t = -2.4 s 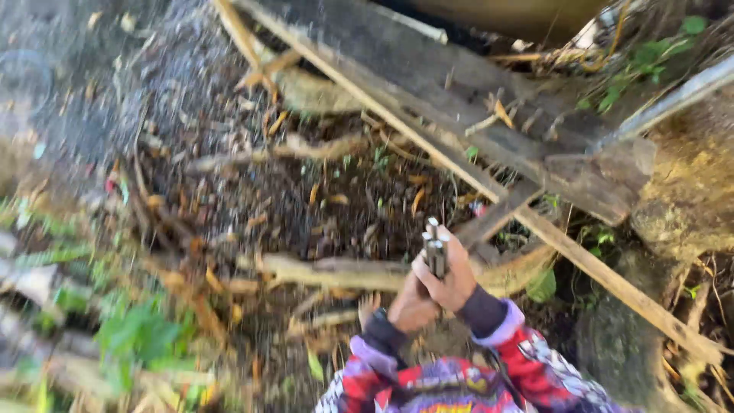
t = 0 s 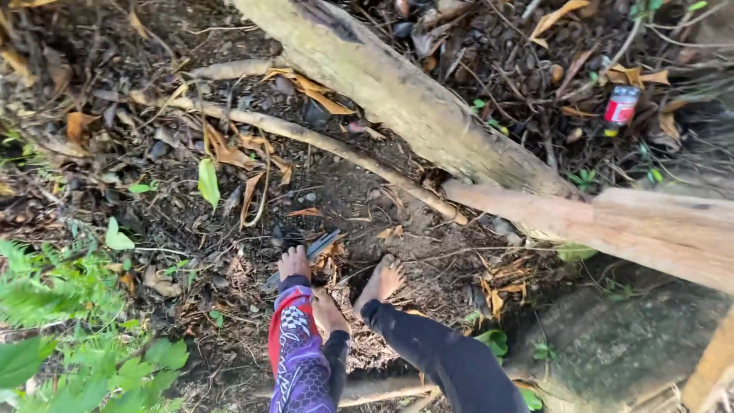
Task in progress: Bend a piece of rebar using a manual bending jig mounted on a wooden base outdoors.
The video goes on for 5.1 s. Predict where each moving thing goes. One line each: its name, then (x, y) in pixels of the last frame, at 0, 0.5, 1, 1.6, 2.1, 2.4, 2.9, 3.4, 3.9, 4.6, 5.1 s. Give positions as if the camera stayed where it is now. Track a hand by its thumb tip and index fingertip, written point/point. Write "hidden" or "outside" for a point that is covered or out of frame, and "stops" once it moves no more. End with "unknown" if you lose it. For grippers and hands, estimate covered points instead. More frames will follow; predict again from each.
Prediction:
bundle of short straight rebar pieces: (307, 257) (305, 270) (355, 74) hidden hidden hidden hidden hidden hidden hidden hidden
shiny metal pipe: outside outside outside outside outside outside outside hidden (622, 352) (685, 319) (683, 307)
left hand: (303, 253)/(302, 247) (314, 259)/(310, 248) (360, 80)/(357, 59) outside outside outside unknown

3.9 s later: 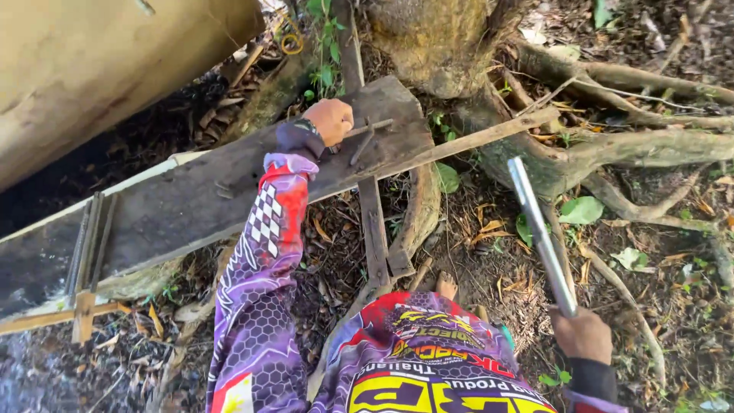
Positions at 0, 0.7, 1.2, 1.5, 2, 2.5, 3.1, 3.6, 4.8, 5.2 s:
single short rebar piece: (353, 132) (367, 130) (358, 143) (354, 136) (345, 139) (345, 145) (353, 140) (364, 136) (343, 134) (321, 147)
shiny metal pipe: (548, 252) (524, 213) (514, 217) (511, 191) (505, 154) (512, 161) (525, 158) (512, 101) (494, 119) (504, 126)
left hand: (353, 133)/(352, 131) (353, 133)/(354, 129) (336, 116)/(338, 108) (317, 139)/(315, 136) (282, 117)/(284, 110) (345, 151)/(340, 149) (345, 146)/(345, 144) (349, 147)/(347, 144) (338, 145)/(335, 141) (378, 196)/(378, 183)
right hand: (554, 306)/(567, 318) (541, 263)/(549, 269) (531, 267)/(542, 269) (538, 220)/(553, 221) (551, 177)/(561, 170) (549, 187)/(564, 181) (553, 177)/(568, 172) (530, 95)/(539, 94) (570, 125)/(584, 120) (573, 140)/(591, 132)

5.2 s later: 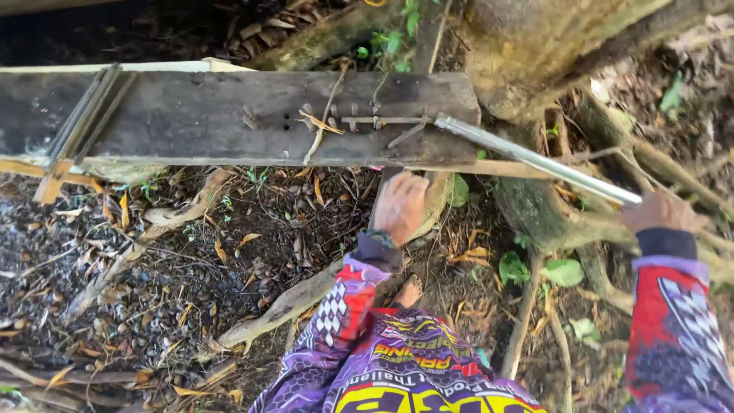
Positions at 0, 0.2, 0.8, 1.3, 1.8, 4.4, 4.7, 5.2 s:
single short rebar piece: (388, 119) (388, 119) (421, 126) (423, 132) (422, 126) (415, 139) stops
shiny metal pipe: (560, 171) (562, 179) (567, 171) (558, 177) (577, 212) (377, 271) (402, 295) (504, 292)
left hand: (417, 193)/(422, 180) (401, 165)/(407, 151) (404, 131)/(404, 132) (415, 137)/(410, 132) (413, 132)/(407, 127) (299, 76)/(294, 85) (307, 80)/(306, 83) (399, 133)/(402, 128)
right hand: (623, 215)/(644, 214) (632, 219)/(649, 219) (651, 197)/(659, 200) (636, 208)/(652, 208) (631, 290)/(656, 299) (293, 341)/(297, 342) (336, 369)/(335, 376) (424, 376)/(422, 378)

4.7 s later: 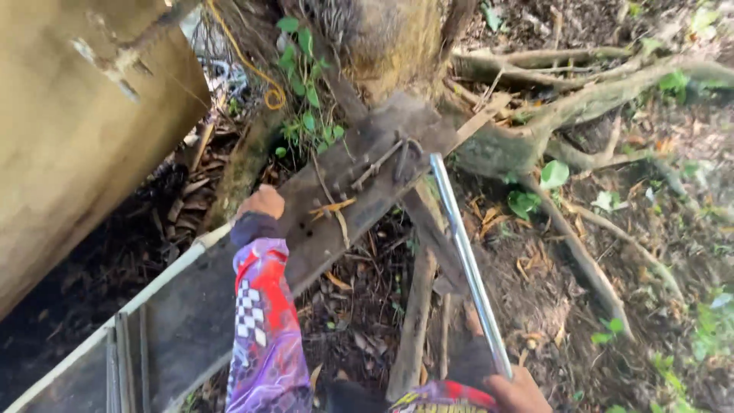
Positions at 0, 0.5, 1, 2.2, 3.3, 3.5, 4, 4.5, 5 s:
single short rebar piece: (380, 162) (378, 164) (347, 127) (346, 174) (366, 179) (365, 176) (368, 179) (365, 178) (360, 190)
shiny metal pipe: (474, 281) (533, 207) (551, 153) (494, 175) (503, 187) (502, 198) (516, 155) (482, 86) (471, 105)
left hand: (268, 196)/(266, 201) (374, 168)/(373, 163) (363, 111)/(358, 104) (338, 188)/(332, 186) (361, 207)/(349, 195) (363, 205)/(350, 199) (362, 207)/(353, 192) (358, 209)/(346, 195) (358, 212)/(345, 195)
right hand: (491, 384)/(495, 391) (553, 316)/(553, 319) (567, 259)/(575, 267) (549, 267)/(546, 273) (562, 234)/(564, 229) (569, 236)/(572, 232) (580, 155)/(588, 149) (524, 63)/(524, 62) (513, 70)/(518, 64)

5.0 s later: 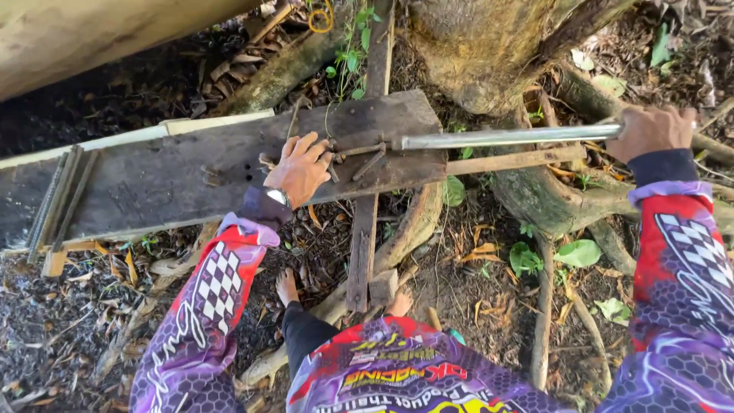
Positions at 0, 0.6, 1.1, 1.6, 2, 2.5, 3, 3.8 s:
single short rebar piece: (358, 150) (357, 146) (354, 139) (353, 137) (350, 142) (348, 141) (348, 140) (342, 131)
shiny metal pipe: (539, 135) (548, 156) (553, 143) (553, 138) (552, 144) (553, 143) (556, 149) (509, 244)
left hand: (328, 174)/(327, 151) (327, 172)/(326, 149) (330, 152)/(329, 148) (328, 153)/(327, 148) (326, 158)/(326, 153) (328, 173)/(325, 146) (330, 175)/(326, 148) (349, 147)/(343, 111)
right hand: (615, 128)/(628, 125) (618, 175)/(640, 175) (636, 166)/(651, 161) (634, 153)/(650, 154) (640, 161)/(655, 162) (644, 161)/(652, 158) (640, 169)/(656, 169) (539, 342)/(551, 354)

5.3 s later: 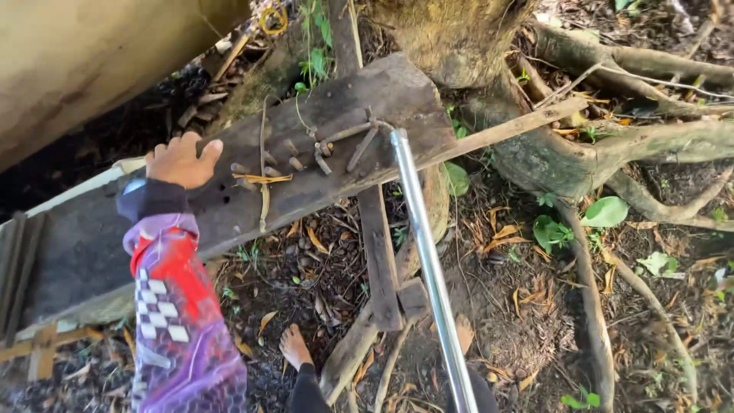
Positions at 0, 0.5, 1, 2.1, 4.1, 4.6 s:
single short rebar piece: (346, 133) (346, 133) (346, 133) (357, 140) outside (10, 305)
shiny metal pipe: hidden hidden (372, 279) (479, 280) hidden hidden
left hand: (219, 145)/(198, 141) (236, 157)/(204, 150) (254, 171)/(224, 159) (309, 133)/(315, 131) outside (98, 301)/(86, 295)

